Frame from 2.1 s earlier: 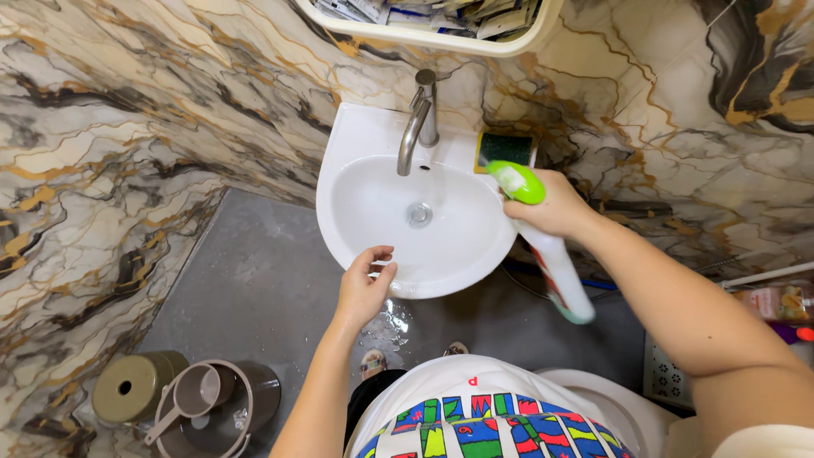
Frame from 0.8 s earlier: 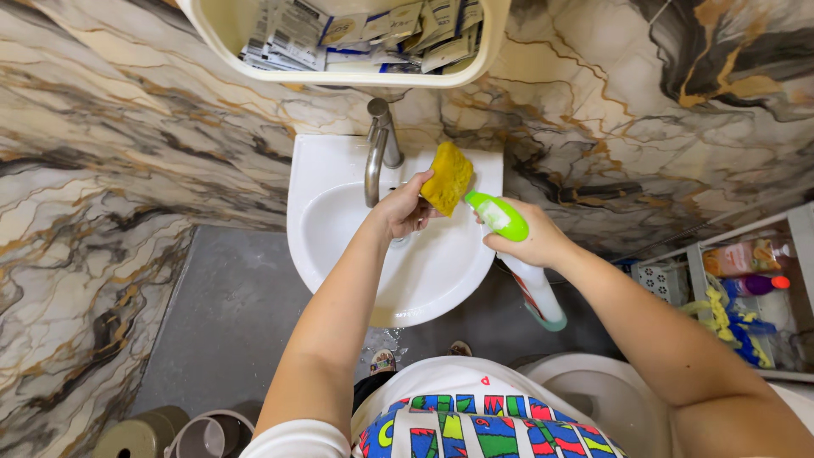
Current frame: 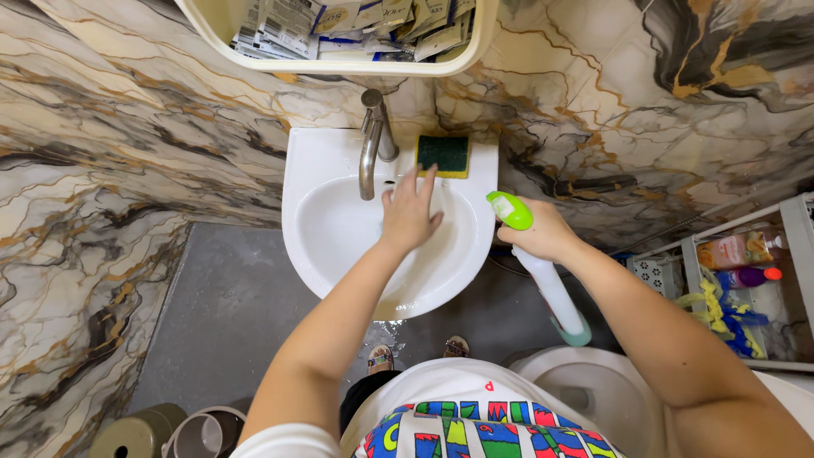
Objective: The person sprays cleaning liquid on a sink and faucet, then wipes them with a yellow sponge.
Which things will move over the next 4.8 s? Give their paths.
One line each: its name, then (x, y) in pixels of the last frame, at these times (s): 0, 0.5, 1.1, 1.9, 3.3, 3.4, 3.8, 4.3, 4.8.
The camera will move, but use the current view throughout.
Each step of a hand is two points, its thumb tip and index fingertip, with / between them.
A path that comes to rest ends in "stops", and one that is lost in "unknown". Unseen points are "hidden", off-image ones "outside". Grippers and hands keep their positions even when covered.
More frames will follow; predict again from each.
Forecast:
white spray bottle with green nozzle: (541, 274) (459, 282) (401, 323) (524, 328) outside outside outside hidden hidden
yellow and green sponge: (444, 155) (444, 155) (444, 155) (444, 155) (444, 155) (444, 155) (444, 155) (425, 168) (395, 217)
left hand: (440, 218)/(432, 167) (355, 293)/(341, 263) (332, 311)/(326, 278) (507, 379)/(509, 290) (614, 313)/(629, 251) (620, 311)/(634, 251) (597, 275)/(615, 243) (372, 281)/(373, 267) (302, 228)/(282, 194)
right hand: (501, 232)/(502, 216) (425, 240)/(423, 220) (391, 274)/(398, 252) (496, 316)/(516, 269) outside outside (724, 209)/(719, 203) (433, 193)/(438, 152) (381, 229)/(407, 219)

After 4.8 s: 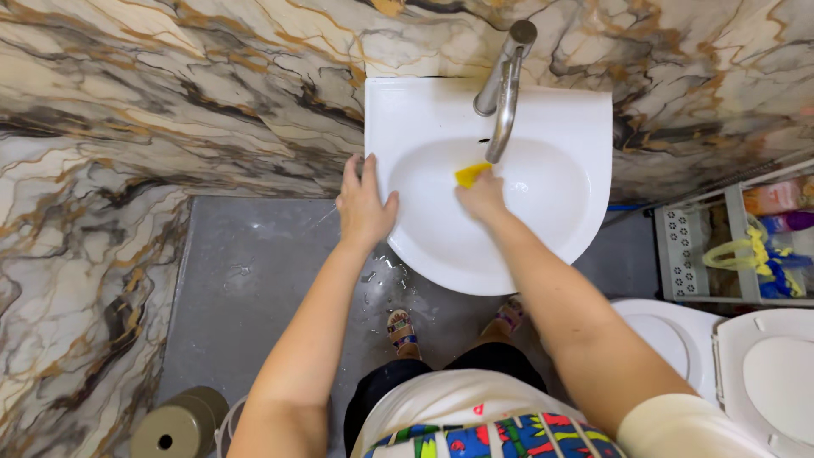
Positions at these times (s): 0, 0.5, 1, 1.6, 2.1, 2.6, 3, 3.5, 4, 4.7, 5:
yellow and green sponge: (474, 176) (478, 180) (487, 161) (481, 138) (403, 195) (409, 196) (523, 180) (517, 185) (548, 149) (576, 95) (543, 101)
left hand: (396, 196)/(369, 156) (399, 177)/(380, 150) (396, 175)/(375, 149) (387, 178)/(371, 156) (365, 171)/(373, 157) (384, 181)/(370, 158) (384, 182)/(369, 161) (384, 182)/(369, 161) (384, 181)/(366, 157) (386, 179)/(366, 157) (390, 184)/(370, 159)
right hand: (457, 191)/(484, 177) (471, 185)/(474, 178) (471, 168)/(495, 156) (476, 151)/(484, 138) (415, 210)/(408, 202) (417, 214)/(408, 206) (506, 196)/(504, 186) (499, 196)/(506, 190) (530, 148)/(555, 147) (571, 121)/(571, 97) (539, 131)/(538, 108)

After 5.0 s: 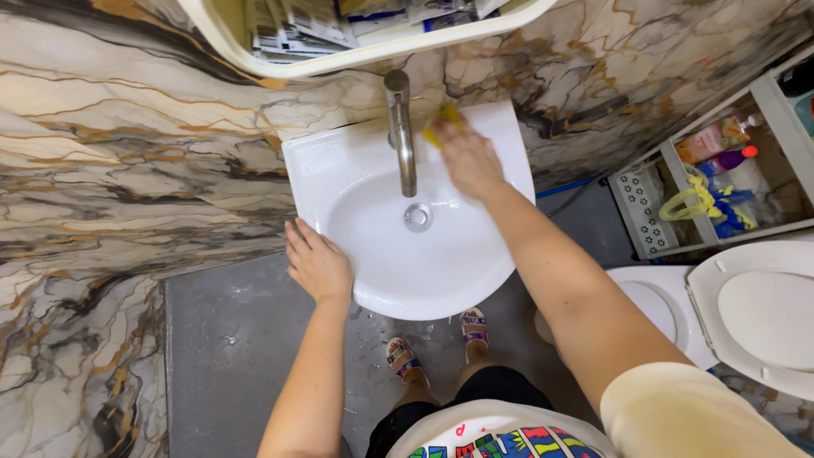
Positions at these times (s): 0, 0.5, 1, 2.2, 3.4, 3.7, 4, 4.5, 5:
yellow and green sponge: (443, 126) hidden hidden (463, 303) (465, 278) (408, 292) (340, 189) (381, 137) (321, 208)
left hand: (323, 238)/(297, 221) (347, 260)/(308, 246) (356, 261)/(314, 247) (351, 252)/(317, 232) (330, 326)/(329, 306) (334, 361)/(343, 346) (317, 366)/(327, 351) (328, 357)/(338, 347) (314, 375)/(326, 364)
right hand: (449, 153)/(442, 133) (508, 94)/(487, 113) (498, 93)/(481, 121) (457, 267)/(460, 257) (466, 296)/(469, 271) (403, 330)/(394, 293) (322, 224)/(331, 182) (376, 149)/(376, 126) (328, 243)/(307, 224)

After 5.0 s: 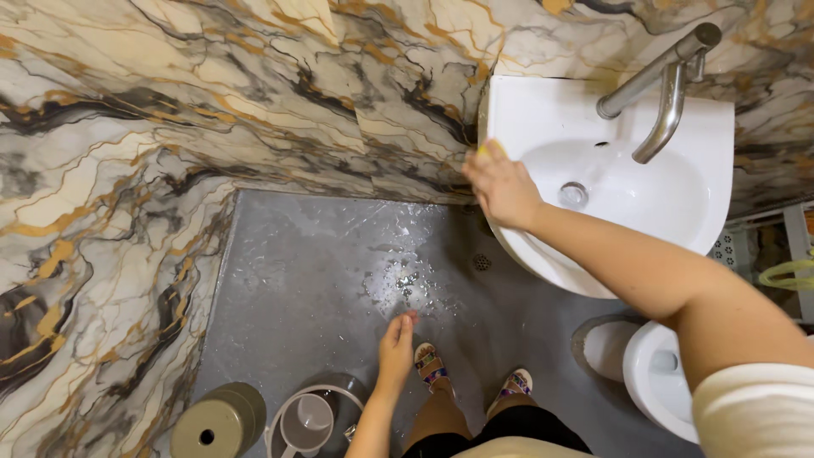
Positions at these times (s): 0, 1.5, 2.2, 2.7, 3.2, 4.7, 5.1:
yellow and green sponge: (487, 154) (595, 282) (566, 252) (496, 175) (557, 183) (552, 144) (600, 246)
left hand: (407, 319)/(414, 314) (444, 347)/(437, 340) (443, 347)/(436, 337) (437, 336)/(430, 324) (458, 289)/(447, 273) (479, 174)/(469, 150) (495, 189)/(473, 144)
right hand: (481, 191)/(466, 167) (609, 305)/(566, 292) (568, 260)/(571, 238) (496, 198)/(498, 198) (548, 193)/(548, 178) (551, 158)/(554, 149) (595, 250)/(589, 246)

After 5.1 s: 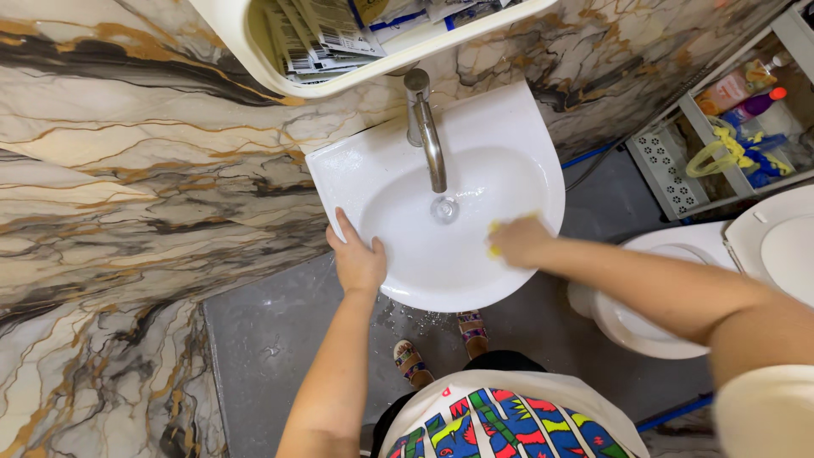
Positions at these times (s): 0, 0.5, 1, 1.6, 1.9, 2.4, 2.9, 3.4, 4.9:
yellow and green sponge: (500, 239) (510, 88) (440, 79) (460, 164) (431, 147) (433, 141) (410, 111) (450, 82) (486, 72)
left hand: (373, 238)/(334, 210) (374, 229)/(336, 206) (376, 221)/(339, 200) (374, 224)/(339, 203) (374, 224)/(339, 203) (376, 226)/(341, 204) (376, 225)/(341, 204) (379, 225)/(344, 204) (379, 218)/(345, 200)
right hand: (495, 246)/(492, 241) (493, 119)/(493, 104) (452, 88)/(441, 76) (475, 166)/(455, 147) (448, 141)/(443, 124) (434, 174)/(427, 154) (406, 155)/(406, 131) (465, 102)/(459, 72) (501, 78)/(494, 66)

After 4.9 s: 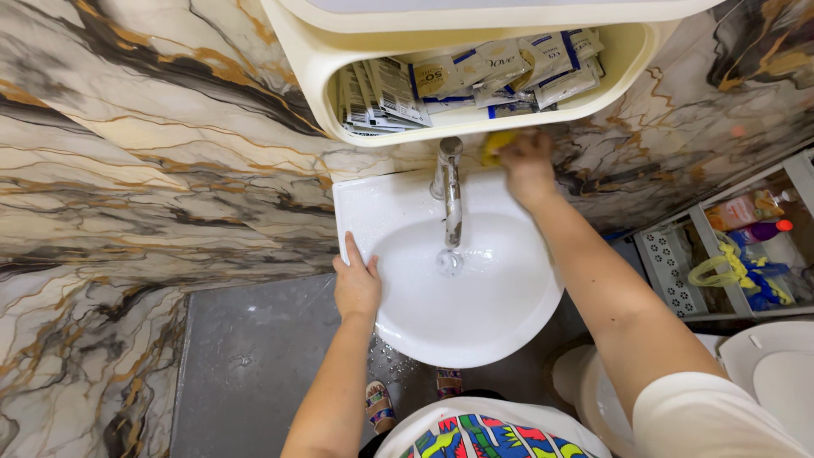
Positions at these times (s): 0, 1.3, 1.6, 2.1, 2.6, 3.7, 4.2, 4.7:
yellow and green sponge: (504, 146) (343, 120) (332, 127) (315, 139) (362, 214) (384, 281) (395, 245) (386, 265)
left hand: (375, 258)/(346, 233) (375, 256)/(346, 230) (373, 256)/(346, 229) (372, 261)/(348, 235) (373, 262)/(339, 235) (357, 289)/(353, 285) (382, 283)/(337, 262) (389, 283)/(342, 261)
right hand: (516, 155)/(512, 143) (351, 159)/(367, 129) (372, 159)/(406, 131) (319, 179)/(306, 147) (370, 235)/(357, 210) (390, 286)/(390, 278) (414, 246)/(422, 230) (397, 272)/(400, 263)

